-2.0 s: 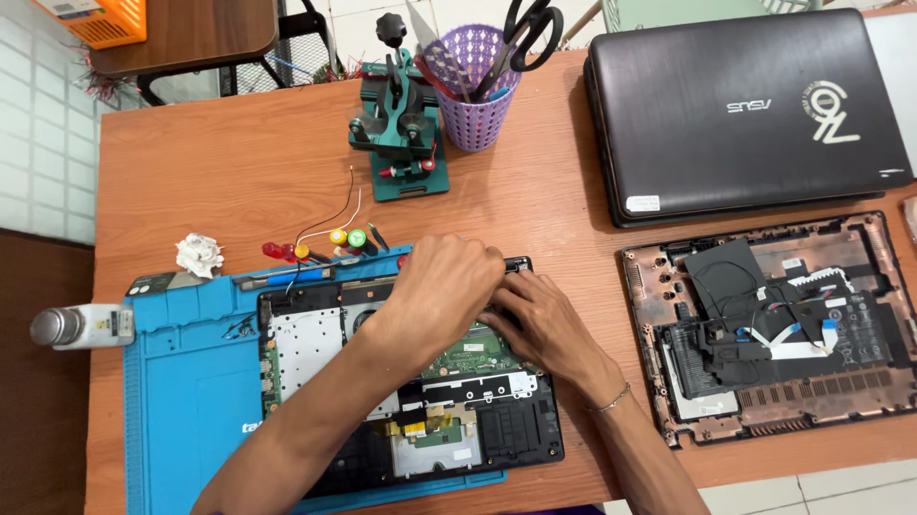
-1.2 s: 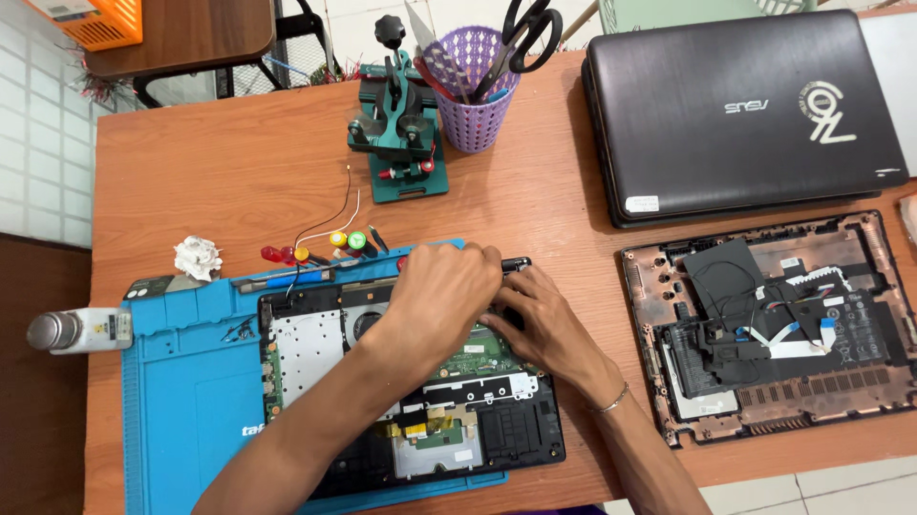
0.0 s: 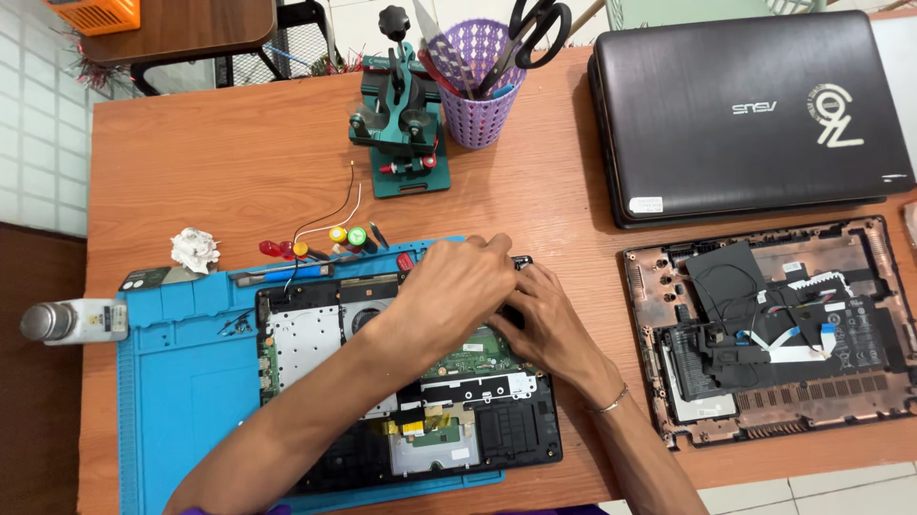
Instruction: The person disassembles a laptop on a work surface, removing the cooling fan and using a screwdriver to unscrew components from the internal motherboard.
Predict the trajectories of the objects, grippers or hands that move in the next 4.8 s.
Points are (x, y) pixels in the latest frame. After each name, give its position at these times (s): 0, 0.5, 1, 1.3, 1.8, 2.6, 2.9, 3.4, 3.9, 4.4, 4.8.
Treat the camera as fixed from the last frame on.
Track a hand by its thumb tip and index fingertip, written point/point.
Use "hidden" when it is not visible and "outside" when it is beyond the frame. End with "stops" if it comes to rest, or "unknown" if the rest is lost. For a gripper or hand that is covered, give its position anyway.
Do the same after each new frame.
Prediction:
green-handled screwdriver: hidden hidden hidden hidden hidden hidden hidden (289, 367) (147, 418) (130, 398) (136, 410)
tiny black screw: hidden hidden hidden hidden hidden hidden hidden (334, 345) (189, 376) (148, 363) (157, 367)
left hand: (477, 290)/(482, 273) (470, 300)/(478, 274) (463, 283)/(462, 274) (458, 269)/(463, 259) (464, 280)/(465, 267) (444, 291)/(443, 284) (437, 295)/(424, 288) (281, 381)/(275, 370) (131, 437)/(139, 422) (122, 423)/(127, 378) (128, 427)/(135, 374)
right hand: (487, 321)/(481, 292) (483, 322)/(484, 296) (482, 324)/(486, 303) (484, 324)/(487, 303) (480, 325)/(486, 302) (478, 325)/(480, 309) (481, 326)/(481, 310) (431, 349)/(428, 330) (274, 392)/(274, 378) (233, 397)/(232, 384) (240, 395)/(238, 384)

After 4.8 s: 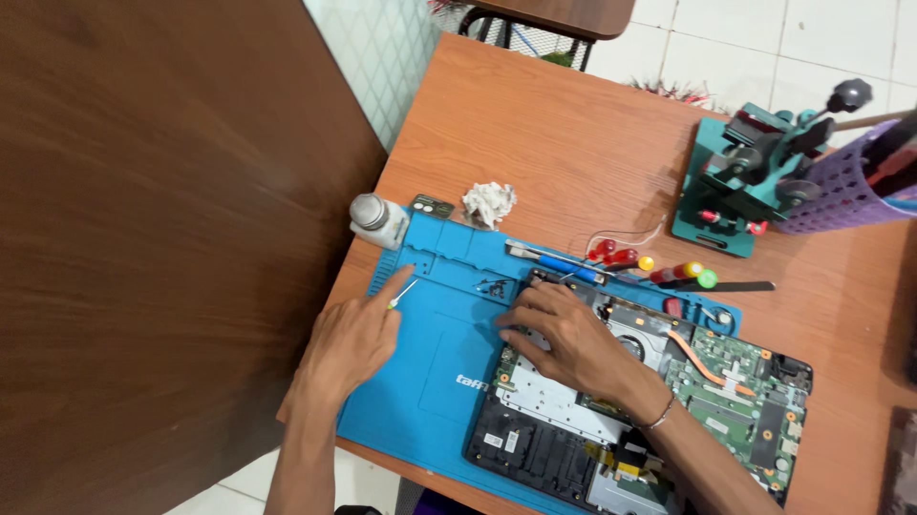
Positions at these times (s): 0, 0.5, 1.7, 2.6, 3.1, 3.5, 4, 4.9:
green-handled screwdriver: (396, 300) (457, 337) (622, 387) (649, 390) (659, 394) hidden hidden hidden
left hand: (389, 312)/(403, 267) (466, 339)/(462, 321) (610, 395)/(614, 382) (639, 396)/(639, 387) (640, 397)/(642, 393) (663, 415)/(678, 404) (679, 415)/(693, 409) (655, 406)/(667, 400)
right hand: (509, 342)/(506, 329) (580, 373)/(576, 343) (738, 402)/(757, 371) (700, 413)/(715, 374) (692, 420)/(711, 374) (694, 418)/(714, 374) (701, 423)/(719, 371) (702, 417)/(719, 373)

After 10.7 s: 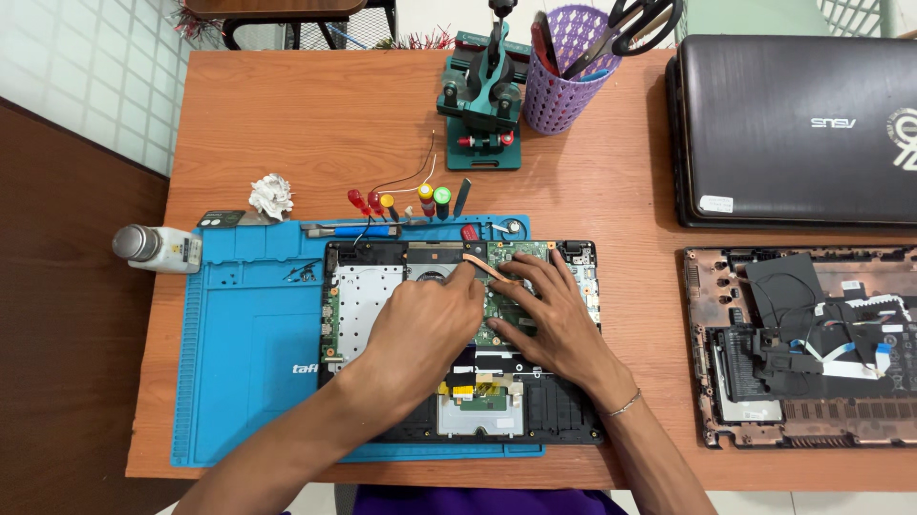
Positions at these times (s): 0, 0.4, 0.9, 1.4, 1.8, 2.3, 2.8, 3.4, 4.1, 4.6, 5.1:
green-handled screwdriver: hidden hidden hidden hidden hidden (335, 338) (205, 357) (199, 342) (252, 342) (271, 350) (247, 365)
tiny black screw: hidden hidden hidden hidden hidden (389, 312) (234, 305) (207, 290) hidden hidden hidden
left hand: (440, 327)/(452, 304) (436, 317)/(440, 311) (434, 319)/(437, 314) (436, 321)/(439, 314) (416, 316)/(425, 308) (335, 345)/(326, 335) (203, 365)/(202, 342) (203, 351)/(201, 305) (256, 352)/(253, 330) (279, 349)/(266, 324) (354, 321)/(351, 299)
right hand: (490, 327)/(490, 286) (488, 327)/(489, 287) (488, 328)/(489, 287) (488, 328)/(489, 288) (487, 328)/(488, 288) (449, 333)/(442, 295) (315, 343)/(296, 313) (293, 333)/(276, 305) (321, 332)/(303, 301) (460, 297)/(451, 264) (510, 298)/(508, 272)

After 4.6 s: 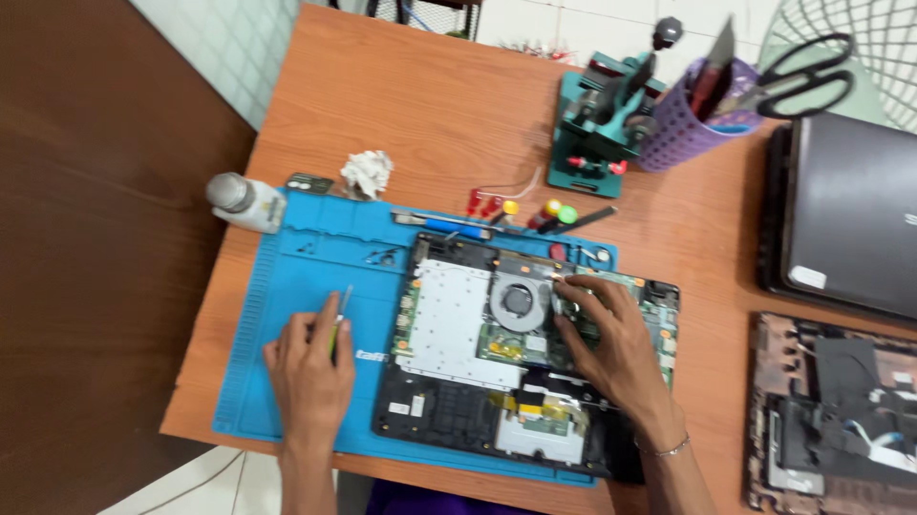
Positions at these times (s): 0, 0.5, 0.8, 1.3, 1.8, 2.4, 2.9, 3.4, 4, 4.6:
green-handled screwdriver: (337, 328) (314, 340) stops
heatsink with copper heat pipe: (556, 276) (556, 276) (568, 293) (569, 290) (563, 290) (562, 295) (534, 295) (533, 298) (544, 315) (591, 332)
left hand: (345, 328)/(335, 300) (441, 320)/(442, 298) (473, 320)/(478, 290) (474, 296)/(494, 252) (489, 285)/(495, 256) (509, 272)/(499, 264) (470, 279)/(469, 270) (473, 292)/(471, 278) (488, 322)/(490, 302) (551, 351)/(563, 306)
right hand: (556, 321)/(558, 287) (599, 332)/(603, 306) (602, 332)/(608, 307) (601, 335)/(607, 305) (601, 335)/(606, 302) (609, 333)/(621, 295) (639, 343)/(650, 295) (638, 335)/(634, 307) (617, 339)/(618, 298) (664, 361)/(680, 309)

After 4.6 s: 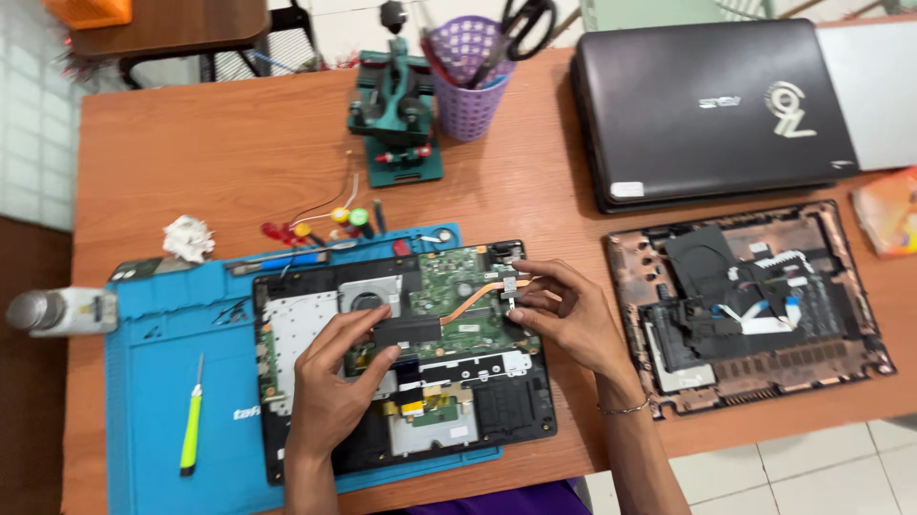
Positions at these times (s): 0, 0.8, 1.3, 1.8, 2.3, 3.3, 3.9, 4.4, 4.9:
heatsink with copper heat pipe: (453, 315) (692, 335) (721, 318) (724, 316) (757, 317) stops
left hand: (396, 351)/(389, 306) (680, 362)/(680, 328) (729, 358)/(719, 323) (734, 363)/(722, 312) (626, 330)/(624, 292) (335, 351)/(340, 326) (316, 337)/(323, 301) (293, 347)/(292, 314) (201, 430)/(179, 424)
right hand: (512, 318)/(514, 265) (781, 338)/(802, 293) (814, 320)/(831, 276) (823, 315)/(847, 276) (746, 322)/(770, 277) (445, 352)/(435, 285) (404, 342)/(388, 270) (394, 345)/(383, 276) (370, 353)/(360, 285)

